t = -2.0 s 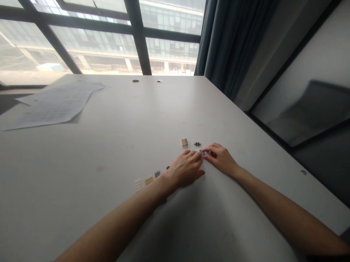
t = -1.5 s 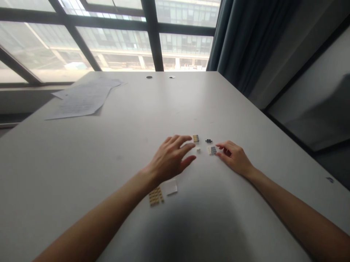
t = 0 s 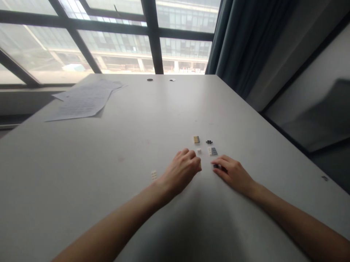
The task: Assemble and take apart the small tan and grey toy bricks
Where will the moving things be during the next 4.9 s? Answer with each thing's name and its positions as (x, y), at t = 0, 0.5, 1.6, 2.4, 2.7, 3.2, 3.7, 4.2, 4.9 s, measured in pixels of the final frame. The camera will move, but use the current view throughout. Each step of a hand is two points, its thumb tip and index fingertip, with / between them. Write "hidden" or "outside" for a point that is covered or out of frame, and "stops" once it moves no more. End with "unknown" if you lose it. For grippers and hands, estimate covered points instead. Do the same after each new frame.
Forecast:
dark grey brick: (215, 166) (219, 158) stops
grey brick group: (171, 168) (171, 168) (193, 159) (200, 157) stops
flat white tile group: (173, 188) (173, 188) (173, 188) (173, 188) (174, 188) (205, 180) (214, 176) stops
large tan plate group: (158, 197) (158, 197) (158, 197) (158, 197) (157, 193) (160, 194) (187, 178) (203, 173) (204, 178)
left hand: (200, 167)/(198, 168) (211, 163)/(209, 161) (194, 163)/(195, 162) (159, 178)/(158, 167) (159, 198)/(159, 179) (159, 212)/(163, 196) (196, 209)/(198, 189) (213, 201)/(214, 184) (159, 203)/(167, 176)
right hand: (215, 168)/(211, 165) (219, 161)/(217, 158) (219, 167)/(215, 165) (214, 179)/(209, 176) (179, 197)/(172, 183) (208, 185)/(202, 178) (217, 178)/(211, 171) stops

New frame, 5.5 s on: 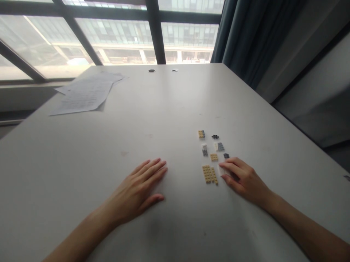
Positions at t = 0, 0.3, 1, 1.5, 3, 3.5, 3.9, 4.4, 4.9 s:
small cream brick group: hidden hidden hidden hidden hidden (193, 166) (198, 171) stops
left hand: (162, 196)/(169, 170) (158, 201)/(166, 171) (180, 193)/(184, 162) (205, 189)/(204, 159) (169, 224)/(178, 179) (186, 201)/(192, 166) (194, 204)/(200, 172) (159, 191)/(165, 161) (101, 215)/(111, 162)
right hand: (225, 174)/(220, 166) (225, 174)/(220, 166) (225, 174)/(219, 167) (224, 174)/(219, 166) (224, 174)/(219, 167) (224, 174)/(219, 167) (224, 174)/(219, 167) (228, 170)/(224, 162) (291, 148)/(253, 133)

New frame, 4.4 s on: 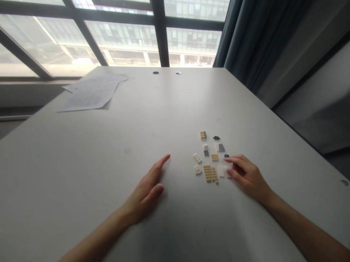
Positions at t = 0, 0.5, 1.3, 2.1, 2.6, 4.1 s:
pile of toy bricks: hidden hidden hidden hidden (205, 154) (127, 160)
left hand: (162, 187)/(168, 159) (107, 206)/(117, 158) unknown
right hand: (228, 170)/(225, 162) (288, 150)/(253, 136) (195, 260)/(171, 203) (210, 194)/(213, 159) (202, 168)/(202, 137) (200, 153)/(205, 138)

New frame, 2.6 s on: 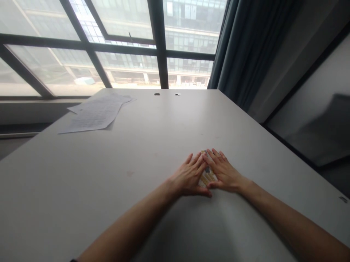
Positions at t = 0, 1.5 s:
pile of toy bricks: (208, 173) (129, 182)
left hand: (212, 197)/(211, 158) (130, 193)/(129, 170)
right hand: (206, 188)/(204, 155) (202, 171)/(206, 155)

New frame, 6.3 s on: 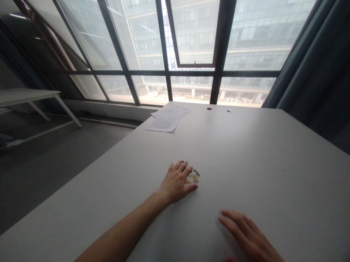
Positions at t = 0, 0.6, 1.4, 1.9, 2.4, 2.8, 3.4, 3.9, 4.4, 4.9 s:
pile of toy bricks: (191, 175) (186, 171) (184, 179) (184, 179) (190, 171) (223, 186) (220, 180) (220, 171) (220, 171) (229, 172)
left hand: (197, 187)/(193, 168) (191, 183)/(189, 165) outside/(234, 230) (210, 247)/(216, 208) (194, 180)/(193, 161) (224, 198)/(225, 175) (216, 185)/(214, 164) (219, 182)/(214, 161) (210, 174)/(209, 163) (212, 175)/(212, 175)
right hand: (224, 261)/(217, 226) (190, 199)/(192, 174) outside/(243, 234) outside unknown

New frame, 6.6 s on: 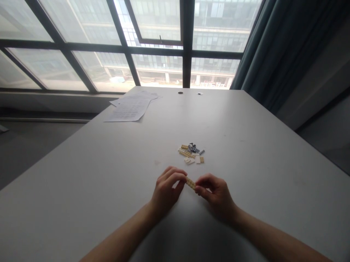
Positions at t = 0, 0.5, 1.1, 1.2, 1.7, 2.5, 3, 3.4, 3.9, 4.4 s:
long tan plate: (191, 183) (189, 187) (179, 176) (176, 176) (177, 179) (177, 173) stops
short tan brick: (185, 147) (185, 147) (185, 147) (185, 147) (185, 147) (182, 147) (179, 147) (196, 179) (197, 189) (197, 187)
left hand: (186, 179)/(187, 183) (186, 180)/(189, 182) (176, 172)/(178, 172) (173, 171)/(176, 171) (177, 173)/(178, 169) (175, 186)/(179, 183) (175, 186)/(179, 185) (177, 186)/(182, 179) (189, 190)/(196, 186) (191, 191)/(193, 186)
right hand: (195, 189)/(197, 188) (191, 199)/(193, 195) (192, 199)/(186, 190) (191, 201)/(185, 193) (191, 199)/(186, 194) (184, 149)/(184, 145) (181, 147)/(180, 147) (199, 180)/(197, 177) (196, 193)/(196, 188) (199, 192)/(196, 183)

